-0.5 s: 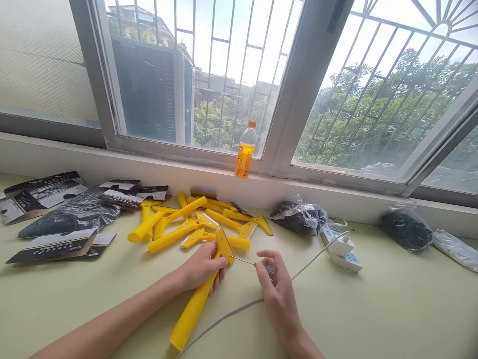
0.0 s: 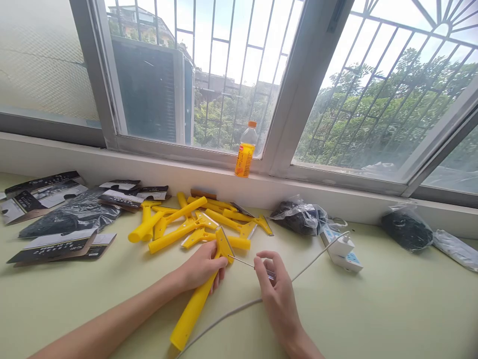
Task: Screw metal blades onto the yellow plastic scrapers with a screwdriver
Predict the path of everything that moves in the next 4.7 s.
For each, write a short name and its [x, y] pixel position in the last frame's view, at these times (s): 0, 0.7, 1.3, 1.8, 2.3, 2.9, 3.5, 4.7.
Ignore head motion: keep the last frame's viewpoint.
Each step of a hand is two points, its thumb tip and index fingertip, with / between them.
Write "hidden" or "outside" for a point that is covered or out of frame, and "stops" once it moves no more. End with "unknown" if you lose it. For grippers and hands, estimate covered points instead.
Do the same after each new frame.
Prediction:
left hand: [227, 266]/[224, 262] [227, 266]/[226, 262] [226, 265]/[225, 262] [227, 263]/[226, 259] [229, 263]/[226, 259] [233, 258]/[226, 257] [226, 264]/[222, 267] [224, 260]/[218, 264]

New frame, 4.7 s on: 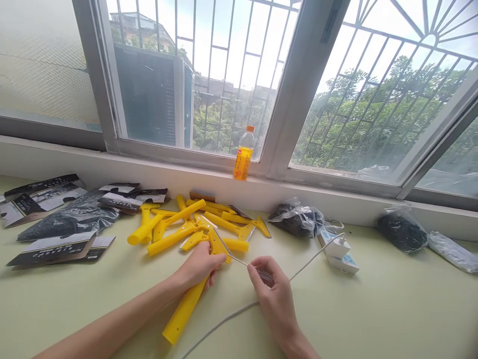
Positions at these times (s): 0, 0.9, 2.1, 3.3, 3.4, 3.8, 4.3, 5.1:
small screwdriver: [253, 268] [253, 268] [251, 268] [246, 269] [246, 269] [245, 271] [244, 271] [242, 274]
left hand: [222, 262]/[216, 266] [216, 264]/[217, 264] [216, 263]/[216, 253] stops
right hand: [249, 264]/[251, 270] [250, 263]/[253, 270] [249, 263]/[251, 270] [244, 269]/[239, 271] [244, 268]/[239, 270] [242, 270]/[238, 274] stops

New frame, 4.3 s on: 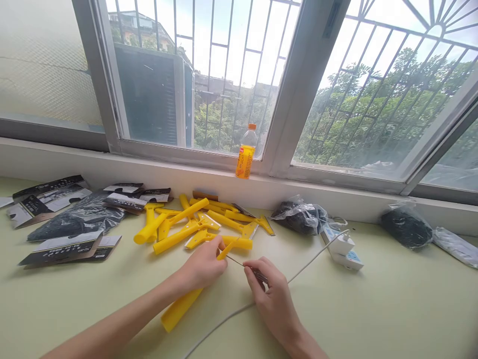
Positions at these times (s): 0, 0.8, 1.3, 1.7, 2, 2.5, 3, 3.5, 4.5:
yellow plastic scraper: [196, 287] [195, 287] [196, 287] [192, 281] [200, 295] [206, 305] [205, 305] [205, 305] [197, 303]
small screwdriver: [249, 268] [247, 271] [254, 271] [260, 258] [267, 255] [264, 261] [262, 265] [262, 266] [261, 261]
left hand: [220, 261]/[222, 255] [221, 262]/[221, 253] [228, 251]/[222, 250] [230, 242]/[227, 237] [237, 254]/[234, 252] [242, 264]/[240, 258] [242, 265]/[239, 260] [241, 266]/[239, 259] [234, 261]/[233, 262]
right hand: [247, 268]/[242, 270] [247, 270]/[241, 273] [254, 264]/[253, 270] [265, 254]/[260, 260] [282, 256]/[270, 260] [280, 260]/[267, 266] [278, 265]/[265, 271] [274, 264]/[263, 269] [267, 257]/[266, 269]

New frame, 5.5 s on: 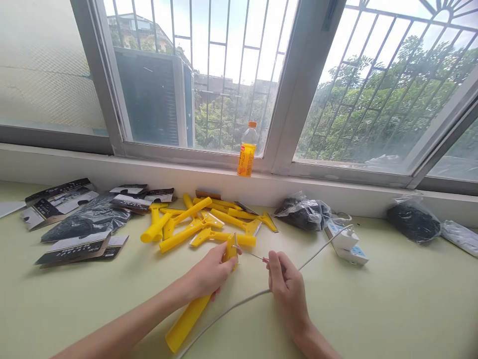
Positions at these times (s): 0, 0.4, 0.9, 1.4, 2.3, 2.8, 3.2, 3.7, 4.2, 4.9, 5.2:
left hand: [239, 258]/[238, 257] [238, 258]/[237, 257] [236, 254]/[234, 258] [236, 255]/[232, 260] [236, 255]/[235, 258] [236, 256]/[231, 263] [236, 255]/[231, 262] [237, 256]/[233, 263] [233, 259]/[233, 254] [232, 259]/[233, 242] [232, 259]/[233, 239]
right hand: [270, 255]/[272, 274] [269, 255]/[271, 274] [268, 256]/[265, 275] [260, 265]/[261, 268] [258, 261]/[259, 271] [259, 264]/[260, 273] [260, 260]/[259, 270] [259, 262]/[260, 263] [259, 261]/[261, 261] [262, 259]/[260, 264] [260, 262]/[260, 259]

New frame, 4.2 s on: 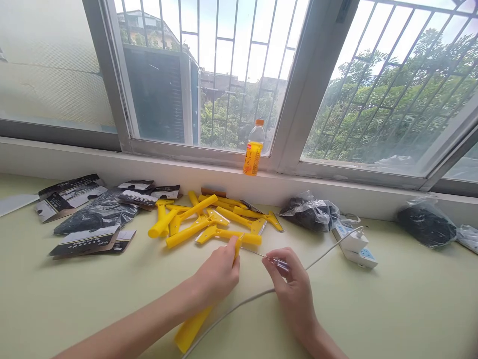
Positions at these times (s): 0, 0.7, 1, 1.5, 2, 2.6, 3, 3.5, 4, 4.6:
left hand: [238, 257]/[239, 252] [237, 257]/[238, 240] [238, 257]/[238, 238] [237, 256]/[238, 239] [237, 257]/[240, 240] [236, 256]/[235, 239] [235, 256]/[236, 244] [235, 257]/[236, 249] stops

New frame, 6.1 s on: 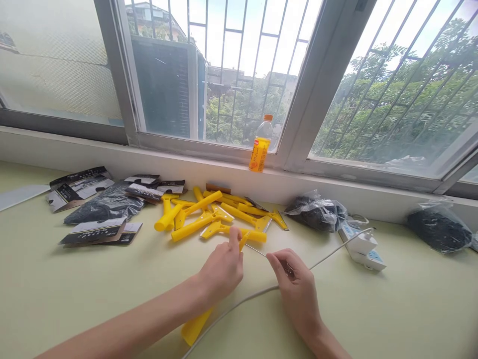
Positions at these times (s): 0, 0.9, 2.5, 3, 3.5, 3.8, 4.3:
yellow plastic scraper: [212, 296] [206, 284] [174, 261] stops
small screwdriver: [270, 258] [268, 260] [264, 260] [265, 260] [265, 260] [282, 252] [279, 245]
yellow plastic scraper: [170, 216] [170, 216] [170, 216] [172, 210] [177, 196] [222, 214] [251, 271]
yellow plastic clamp plate: hidden [241, 240] [232, 248] [232, 248] [232, 248] [232, 248] hidden
left hand: [239, 253]/[239, 244] [226, 251]/[232, 241] [200, 228]/[205, 224] [178, 216]/[176, 212] [180, 202]/[176, 192] [233, 217]/[222, 221] [243, 287]/[248, 269]
right hand: [270, 256]/[270, 267] [267, 254]/[268, 269] [264, 257]/[265, 268] [265, 255]/[266, 269] [266, 254]/[266, 268] [287, 249]/[279, 263] [278, 250]/[273, 251]

